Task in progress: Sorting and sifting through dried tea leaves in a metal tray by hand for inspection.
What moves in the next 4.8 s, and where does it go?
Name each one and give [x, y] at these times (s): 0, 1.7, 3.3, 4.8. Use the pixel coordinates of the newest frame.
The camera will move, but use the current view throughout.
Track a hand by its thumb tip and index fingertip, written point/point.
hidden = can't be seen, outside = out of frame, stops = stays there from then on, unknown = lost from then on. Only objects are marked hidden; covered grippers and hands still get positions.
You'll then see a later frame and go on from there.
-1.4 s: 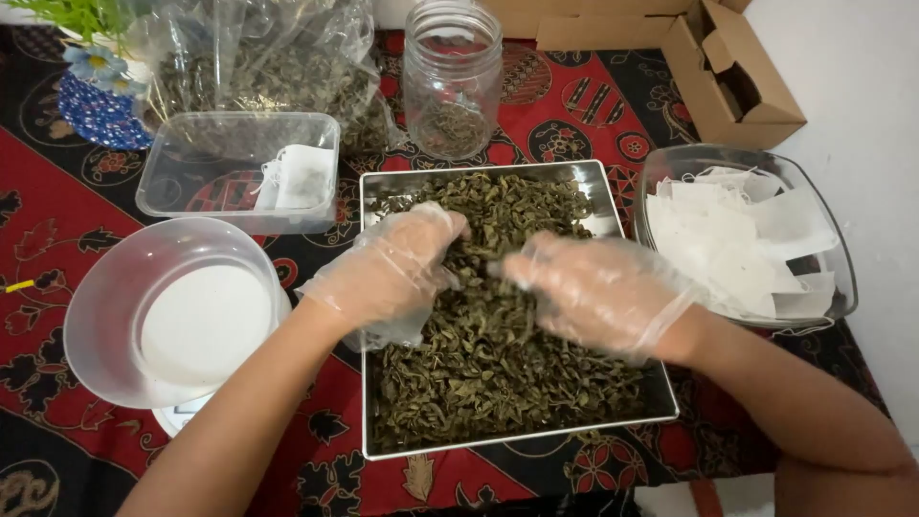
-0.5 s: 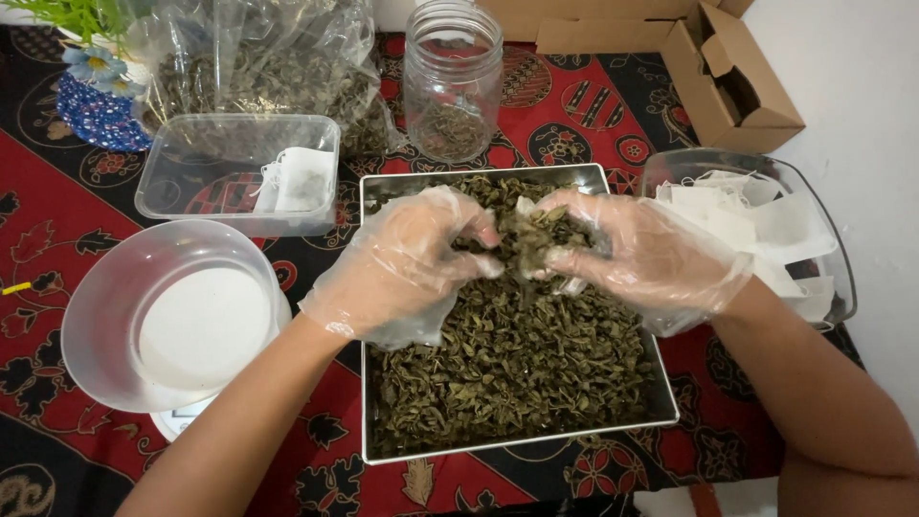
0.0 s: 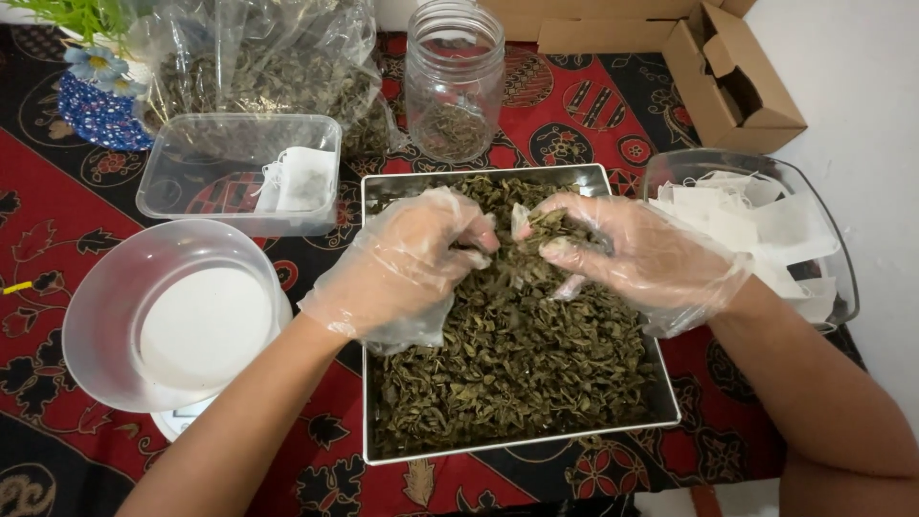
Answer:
left hand: [478, 257]/[483, 252] [470, 307]/[491, 285] [461, 322]/[482, 271] [470, 308]/[477, 289]
right hand: [549, 253]/[525, 235] [701, 372]/[605, 288] [540, 296]/[519, 263] [598, 222]/[557, 212]

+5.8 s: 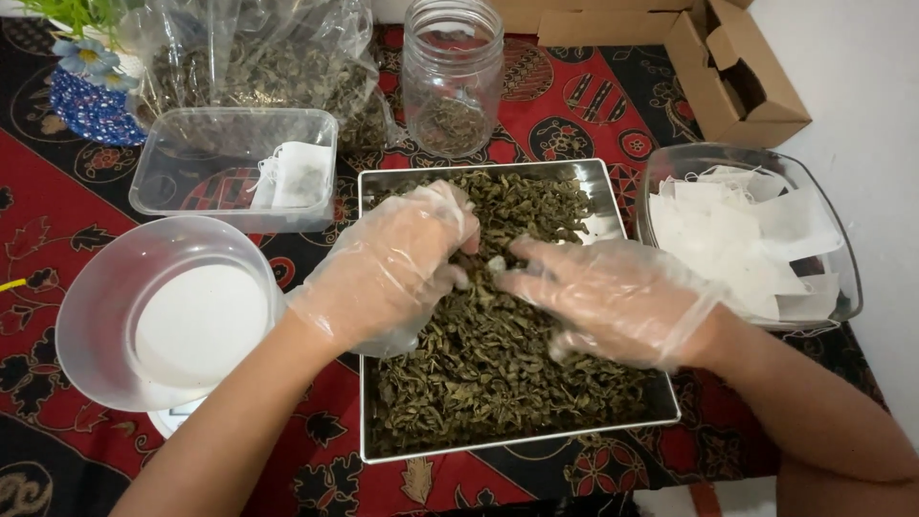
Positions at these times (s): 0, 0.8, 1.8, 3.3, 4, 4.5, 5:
left hand: [454, 277]/[462, 260] [466, 276]/[470, 242] [459, 277]/[468, 250] [455, 279]/[462, 256] stops
right hand: [564, 252]/[515, 248] [551, 395]/[465, 396] [606, 277]/[554, 286] [673, 301]/[562, 287] [580, 288]/[551, 313] [684, 305]/[555, 305] [612, 341]/[555, 307]

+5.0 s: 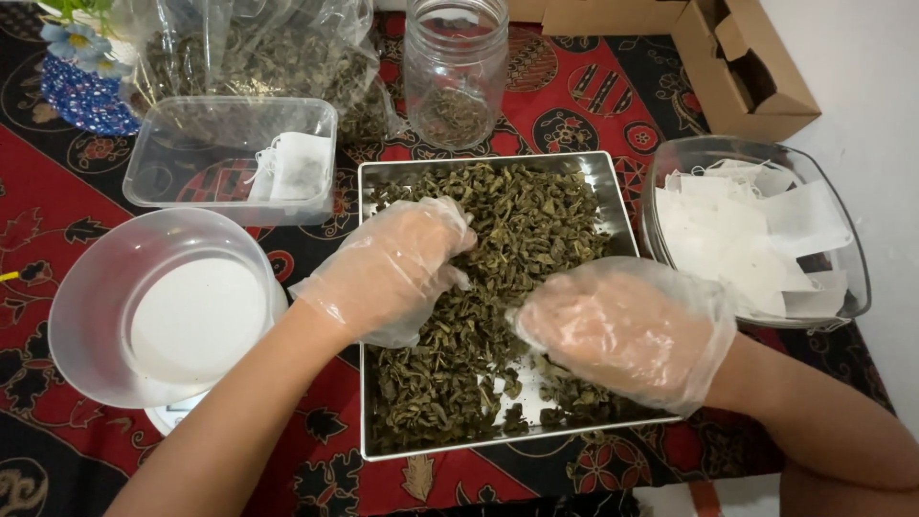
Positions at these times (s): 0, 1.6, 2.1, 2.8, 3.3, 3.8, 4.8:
left hand: [449, 269]/[461, 253] [452, 268]/[461, 255] [454, 271]/[457, 260] [448, 270]/[462, 254] [447, 269]/[464, 253] [461, 274]/[464, 244] [473, 243]/[478, 217]
right hand: [615, 341]/[556, 305] [724, 331]/[643, 312] [588, 293]/[550, 301] [741, 316]/[617, 310] [621, 309]/[594, 288] [544, 255]/[533, 247] [597, 250]/[568, 249]

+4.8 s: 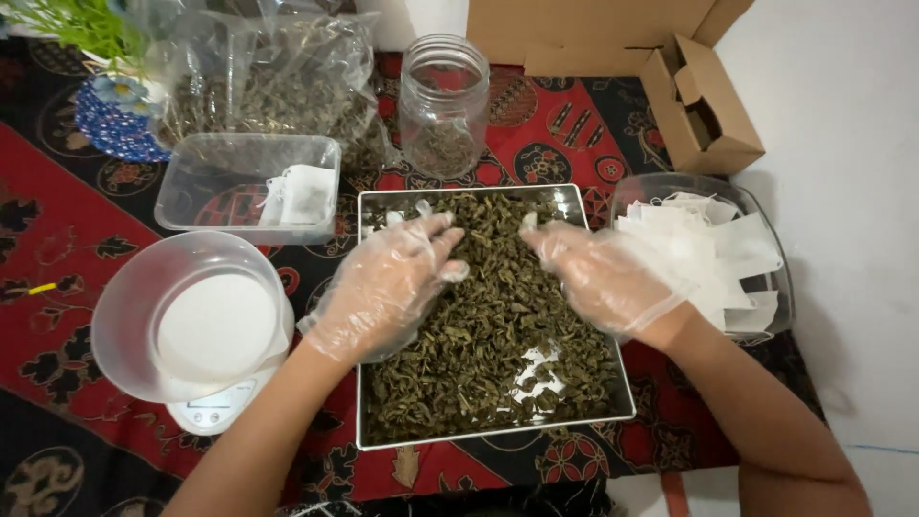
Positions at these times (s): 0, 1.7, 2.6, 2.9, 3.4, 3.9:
left hand: [454, 268]/[459, 245] [486, 313]/[475, 299] [487, 316]/[457, 312] [480, 309]/[464, 307] [461, 279]/[459, 272] [419, 226]/[459, 241]
right hand: [563, 272]/[538, 271] [581, 232]/[567, 226] [567, 239]/[551, 239] [531, 262]/[515, 264] [548, 287]/[537, 283] [575, 256]/[553, 227]

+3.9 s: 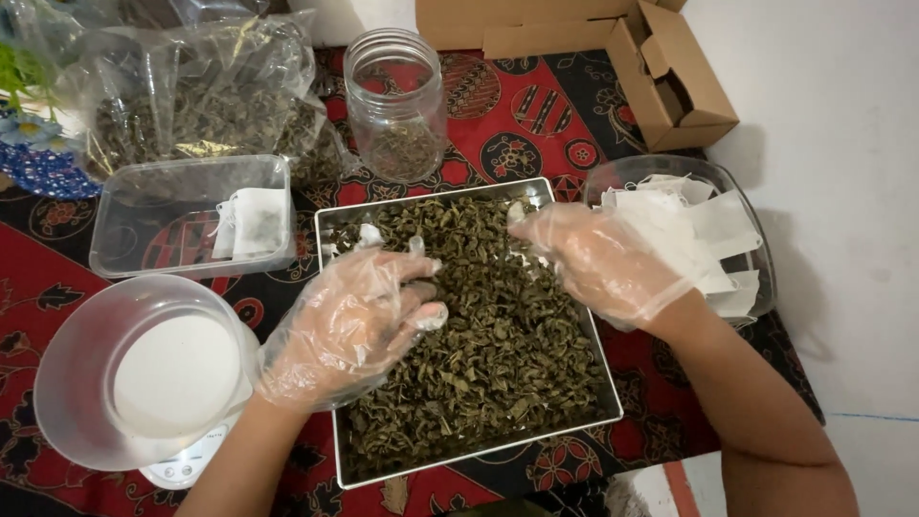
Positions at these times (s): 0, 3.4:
left hand: [382, 246]/[425, 261] [433, 300]/[434, 280]
right hand: [549, 265]/[524, 236] [516, 288]/[505, 293]

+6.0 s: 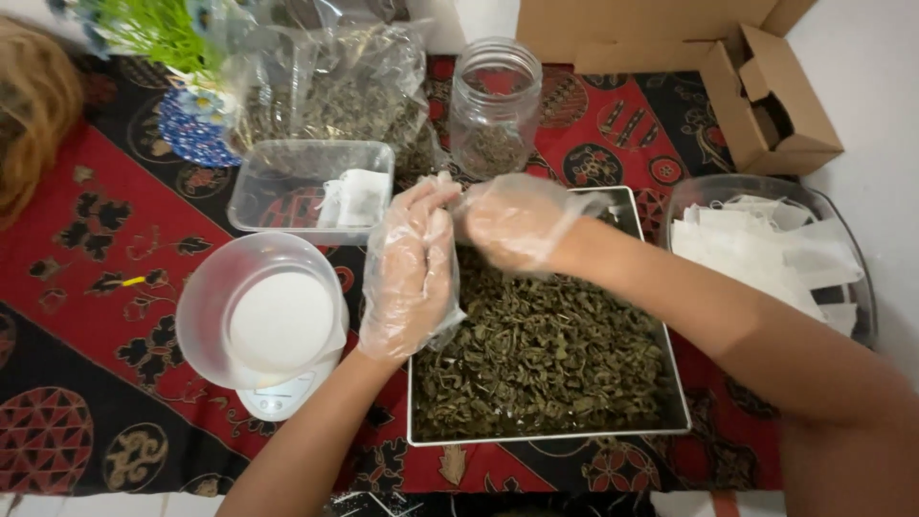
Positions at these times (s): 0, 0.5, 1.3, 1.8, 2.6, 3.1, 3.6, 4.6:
left hand: [440, 215]/[458, 194] [424, 209]/[447, 186] [514, 255]/[492, 247] [436, 209]/[459, 213] [420, 208]/[448, 212] [403, 209]/[434, 210] [399, 208]/[432, 210] [374, 212]/[408, 208]
right hand: [480, 235]/[486, 243] [453, 237]/[472, 244] [521, 244]/[510, 238] [556, 239]/[548, 254] [489, 216]/[497, 223] [462, 238]/[473, 238] [447, 259]/[461, 257] [449, 276]/[431, 285]

